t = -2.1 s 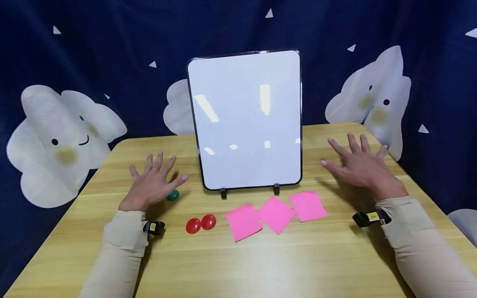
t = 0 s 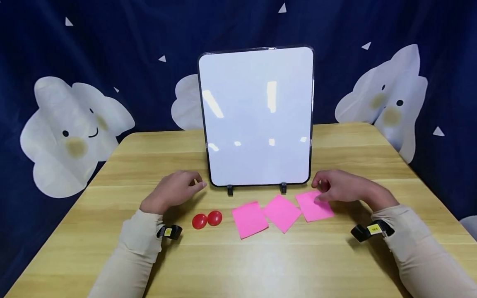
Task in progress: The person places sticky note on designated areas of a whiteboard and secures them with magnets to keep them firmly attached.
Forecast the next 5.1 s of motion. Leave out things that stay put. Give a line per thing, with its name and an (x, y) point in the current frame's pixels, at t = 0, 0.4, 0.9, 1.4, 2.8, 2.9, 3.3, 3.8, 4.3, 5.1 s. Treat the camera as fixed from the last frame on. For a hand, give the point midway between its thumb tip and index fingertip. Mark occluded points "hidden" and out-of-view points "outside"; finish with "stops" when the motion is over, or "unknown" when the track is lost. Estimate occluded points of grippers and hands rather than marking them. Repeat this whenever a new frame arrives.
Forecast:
pink sticky note: (315, 206) (315, 205) (316, 202) (318, 200) (312, 190) (312, 188) (310, 179) (310, 169) (306, 154) (301, 138)
left hand: (201, 185) (205, 188) (206, 190) stops
right hand: (314, 195) (317, 198) (319, 195) (317, 191) (317, 180) (317, 178) (318, 172) (319, 163) (315, 147) (312, 132)

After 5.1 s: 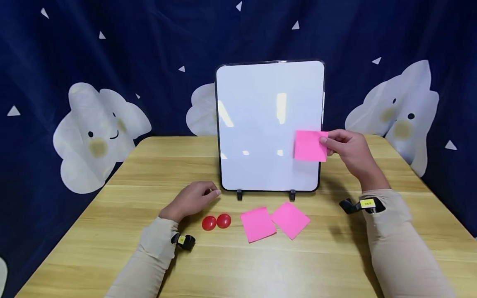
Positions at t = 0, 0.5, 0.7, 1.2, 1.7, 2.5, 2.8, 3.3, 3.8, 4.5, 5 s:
round red magnet: (224, 221) (224, 221) (224, 221) (224, 221) (224, 221) (225, 220) (225, 220) (225, 218) (226, 213) (231, 202) (238, 195)
left hand: (218, 196) (218, 196) (218, 195) (219, 203) (223, 214) (223, 219) (223, 219) (223, 218) (224, 213) (230, 202) (235, 196)
right hand: (322, 140) (316, 135) (317, 132) (317, 130) stops

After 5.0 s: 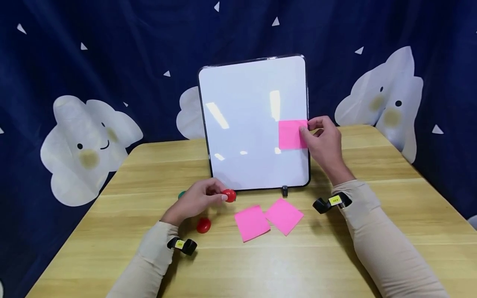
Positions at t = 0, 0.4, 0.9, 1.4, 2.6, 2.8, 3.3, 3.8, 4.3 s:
round red magnet: (229, 195) (242, 188) (252, 179) (265, 166) (285, 142) (288, 134) (292, 125) (292, 121) (294, 121)
left hand: (225, 197) (237, 190) (247, 180) (260, 168) (279, 144) (282, 136) (288, 126) (288, 122) (291, 121)

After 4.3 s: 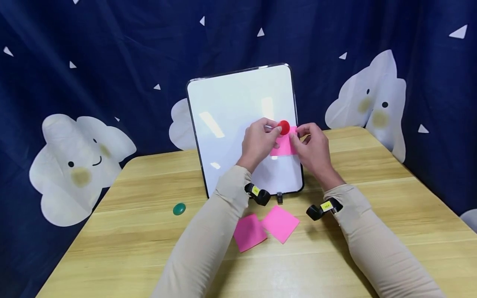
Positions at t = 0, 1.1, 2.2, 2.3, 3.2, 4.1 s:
left hand: (279, 128) (278, 127) (268, 137) (266, 140) (246, 164) (229, 173)
right hand: (294, 133) (295, 133) (295, 135) (295, 135) (295, 146) (278, 172)

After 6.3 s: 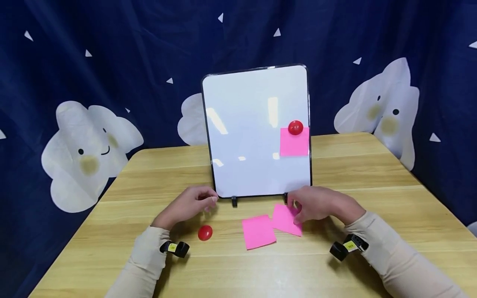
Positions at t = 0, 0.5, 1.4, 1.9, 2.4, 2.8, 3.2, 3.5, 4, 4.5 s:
pink sticky note: (288, 220) (289, 215) (293, 217) (293, 219) (293, 218) (295, 221) (293, 216) (292, 213) (290, 206) (287, 198)
left hand: (216, 201) (214, 204) (211, 204) (209, 204) (209, 204) (210, 204) (209, 206) (208, 207) (207, 221) (206, 226)
right hand: (293, 219) (299, 216) (299, 216) (298, 215) (297, 217) (298, 218) (298, 211) (298, 208) (294, 201) (294, 199)

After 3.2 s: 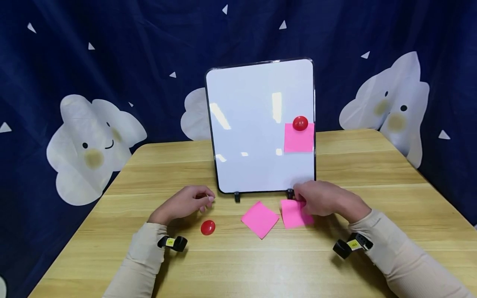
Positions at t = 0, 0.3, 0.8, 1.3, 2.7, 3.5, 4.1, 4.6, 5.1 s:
pink sticky note: (297, 213) (295, 210) (294, 203) (291, 195) (290, 181) (290, 172) (287, 169) (282, 160) (279, 152)
round red magnet: (208, 227) (208, 227) (208, 227) (208, 228) (210, 222) (211, 219) stops
left hand: (212, 201) (211, 203) (210, 216) (209, 221) (208, 221) (210, 218) stops
right hand: (301, 208) (302, 205) (297, 198) (298, 196) (298, 180) (299, 172) (297, 167) (292, 160) (287, 151)

